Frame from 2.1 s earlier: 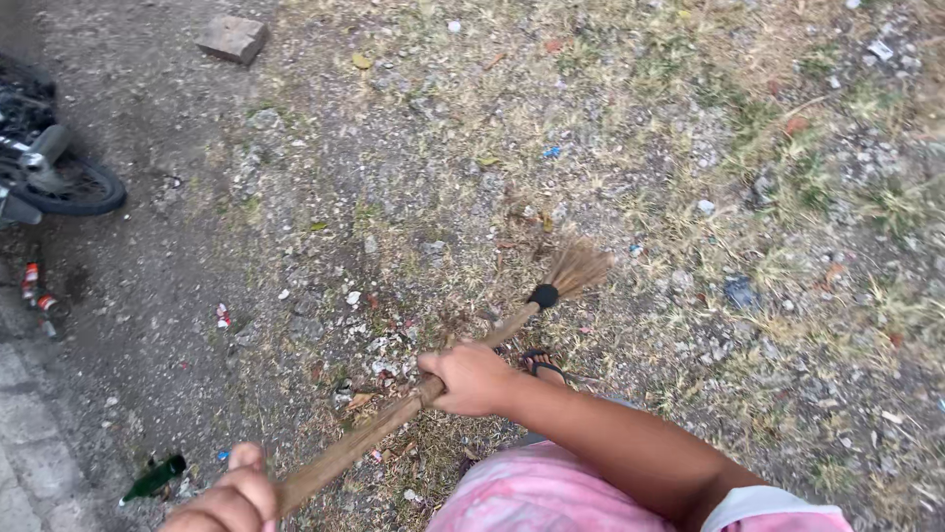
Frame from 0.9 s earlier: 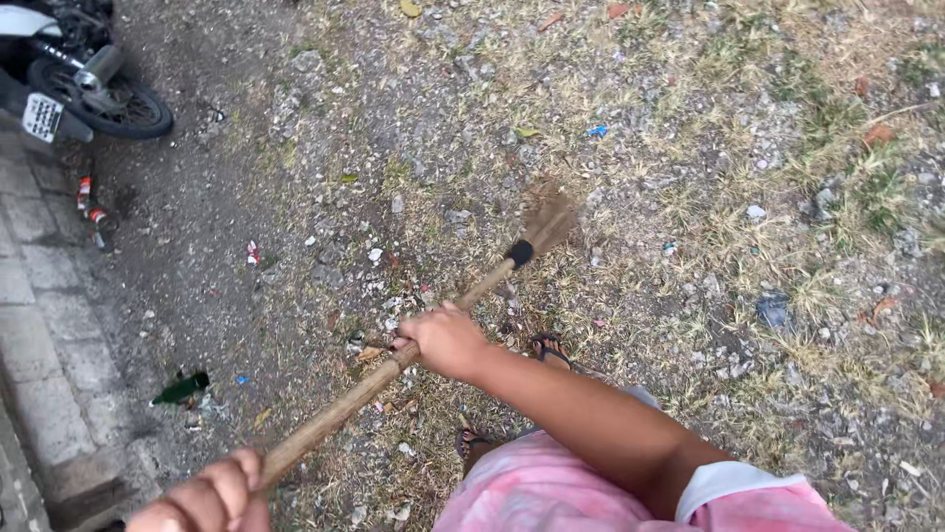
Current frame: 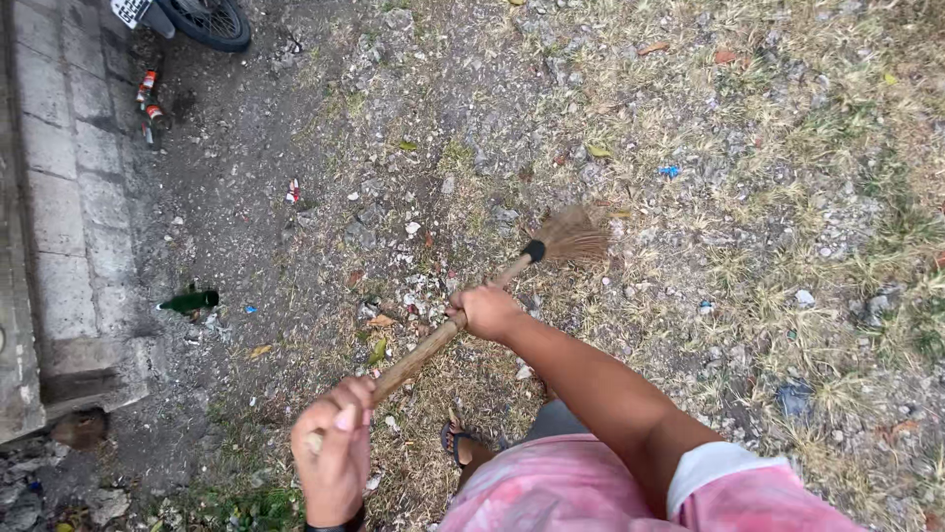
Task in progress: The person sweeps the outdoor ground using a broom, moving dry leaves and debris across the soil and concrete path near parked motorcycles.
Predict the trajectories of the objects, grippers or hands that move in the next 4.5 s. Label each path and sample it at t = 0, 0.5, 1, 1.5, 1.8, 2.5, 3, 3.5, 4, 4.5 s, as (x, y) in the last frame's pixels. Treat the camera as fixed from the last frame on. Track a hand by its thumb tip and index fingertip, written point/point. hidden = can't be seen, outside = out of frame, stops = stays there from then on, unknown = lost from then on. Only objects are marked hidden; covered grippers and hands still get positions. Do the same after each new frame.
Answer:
wooden-handled stick broom: (455, 325) (502, 322) (486, 274) (450, 186) (516, 198) (640, 157) (934, 122) (922, 24) (782, 18) outside
left hand: (337, 415)/(336, 441) (349, 383)/(344, 411) (315, 339)/(306, 361) (355, 228)/(334, 245) (397, 190)/(377, 203) (515, 117)/(491, 123) (899, 1)/(858, 34) outside outside/(721, 3) outside
right hand: (447, 317)/(461, 320) (500, 324)/(502, 319) (489, 289)/(493, 279) (453, 188)/(463, 192) (515, 212)/(524, 208) (627, 181)/(635, 181) (860, 161)/(864, 168) (844, 63)/(850, 79) (734, 51)/(739, 68) (626, 47)/(634, 53)

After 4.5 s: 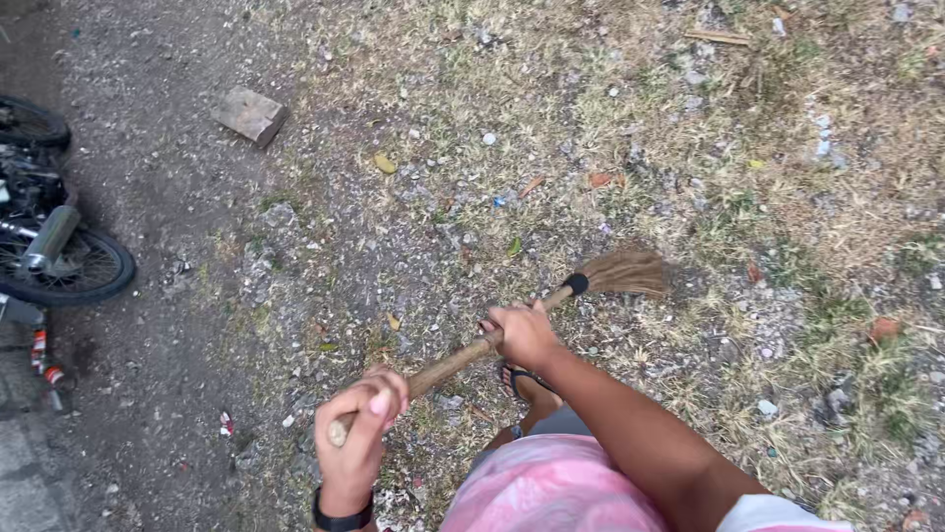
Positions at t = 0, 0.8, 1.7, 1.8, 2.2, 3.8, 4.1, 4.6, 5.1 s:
wooden-handled stick broom: (495, 338) (318, 387) (475, 267) (482, 257) (442, 248) (432, 501) (520, 521) outside outside
reddish-orange dry leaf: (600, 179) (600, 179) (600, 179) (600, 179) (509, 81) (336, 190) stops
left hand: (385, 399)/(386, 427) outside (325, 337)/(346, 368) (358, 313)/(376, 342) (308, 355)/(335, 394) outside outside outside outside
right hand: (488, 335)/(498, 335) (331, 377)/(338, 372) (491, 285)/(488, 280) (497, 274)/(499, 273) (459, 260)/(454, 259) (447, 499)/(451, 477) (530, 472)/(532, 478) outside outside

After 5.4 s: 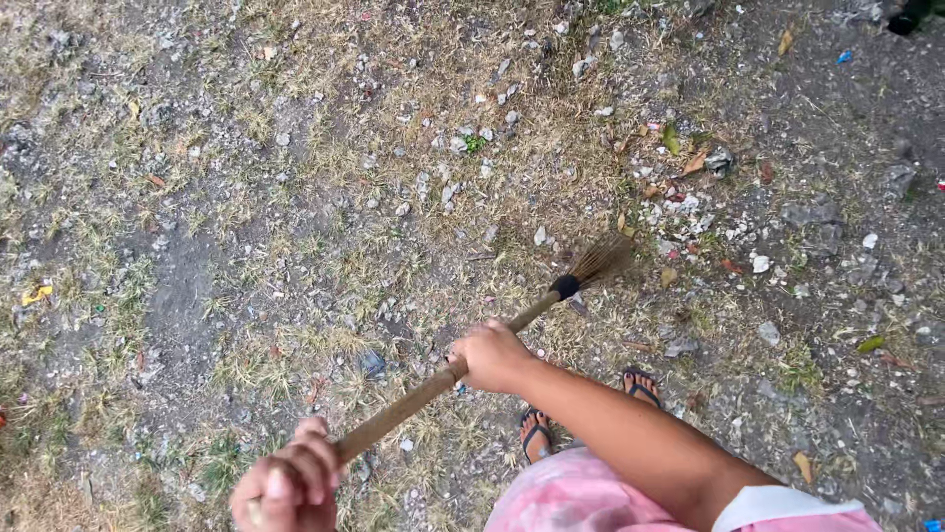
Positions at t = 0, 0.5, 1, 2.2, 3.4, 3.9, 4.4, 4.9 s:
wooden-handled stick broom: (455, 369) (569, 337) (593, 230) (598, 227) (753, 246) (639, 321) (651, 433) (740, 487)
left hand: (299, 468)/(317, 493) (445, 387)/(454, 415) (614, 291)/(591, 305) (607, 294)/(594, 310) (717, 265)/(705, 281) (606, 442)/(569, 459) outside outside
right hand: (465, 365)/(465, 362) (564, 340)/(566, 341) (566, 242)/(575, 244) (562, 231)/(574, 237) (717, 253)/(718, 257) (609, 327)/(615, 326) (622, 409)/(624, 411) (687, 440)/(699, 441)

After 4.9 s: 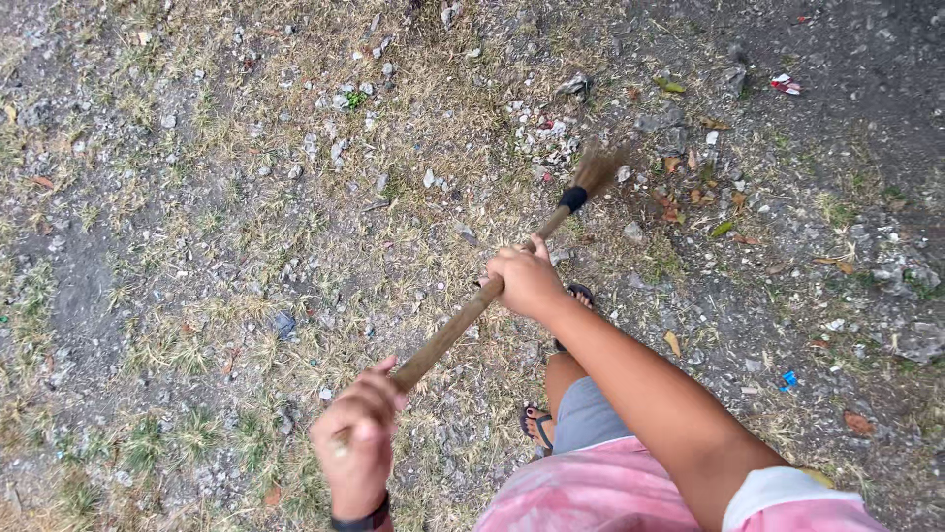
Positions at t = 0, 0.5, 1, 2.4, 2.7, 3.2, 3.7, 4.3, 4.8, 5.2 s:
wooden-handled stick broom: (492, 290) (555, 263) (659, 211) (708, 35) outside outside outside outside outside outside
left hand: (376, 420)/(383, 430) (424, 301)/(432, 340) (591, 239)/(592, 264) outside outside outside outside outside outside outside
right hand: (487, 286)/(498, 285) (549, 273)/(555, 274) (640, 237)/(640, 236) (681, 84)/(683, 84) (680, 57)/(680, 61) outside outside outside outside outside

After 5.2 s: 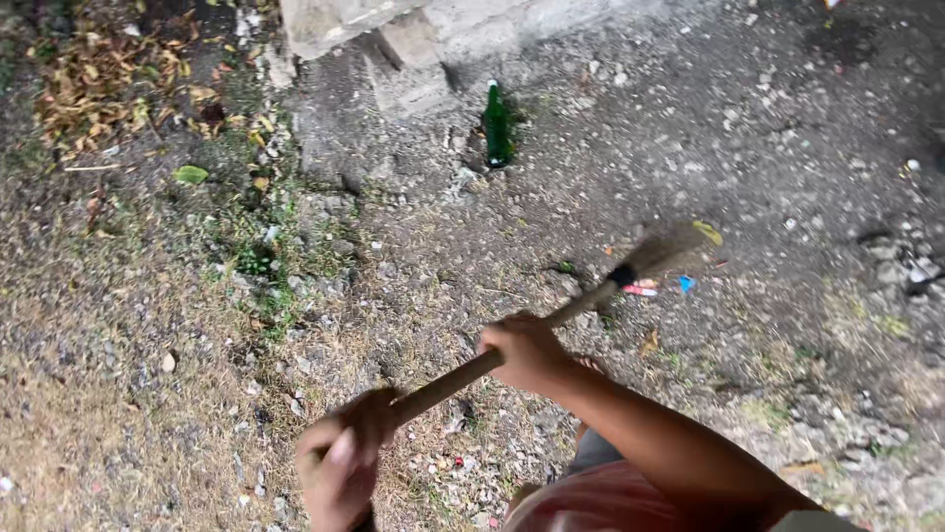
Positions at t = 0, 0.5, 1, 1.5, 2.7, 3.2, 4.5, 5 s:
wooden-handled stick broom: (495, 358) (524, 425) (580, 522) (668, 432) (841, 474) outside outside outside
red and white wrapper: (639, 287) (742, 379) outside stops
blue bottle cap: (685, 282) (763, 306) outside stops
left hand: (348, 447)/(350, 470) (384, 506)/(378, 531) outside outside outside outside outside outside
right hand: (490, 349)/(492, 353) (524, 418)/(515, 416) (569, 492)/(556, 487) (652, 422)/(645, 411) (793, 456)/(790, 450) outside outside outside

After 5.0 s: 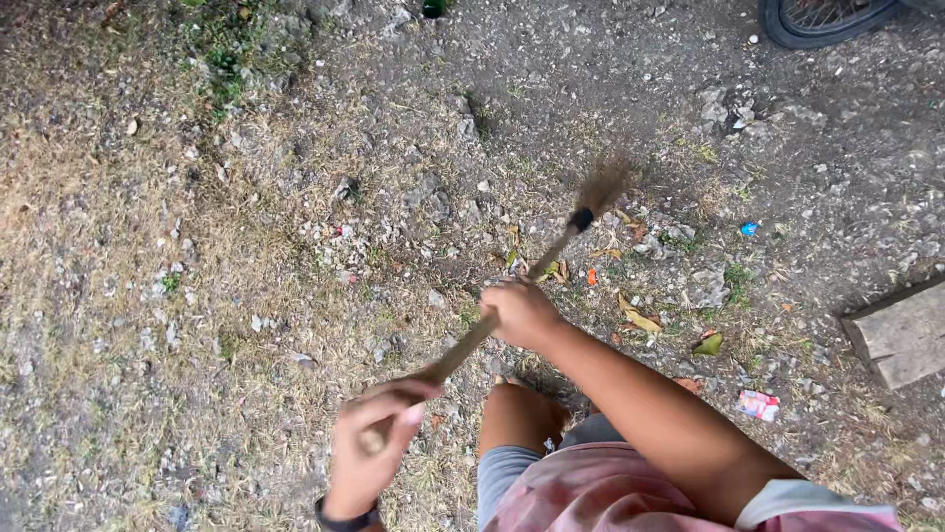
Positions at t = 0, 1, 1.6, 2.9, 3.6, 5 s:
wooden-handled stick broom: (492, 319) (351, 528) (380, 508) (595, 463) (728, 448) outside
left hand: (419, 406)/(423, 416) outside outside outside outside outside
right hand: (486, 320)/(485, 319) (374, 499)/(371, 499) (402, 481)/(403, 481) (572, 431)/(579, 435) (696, 404)/(700, 407) outside

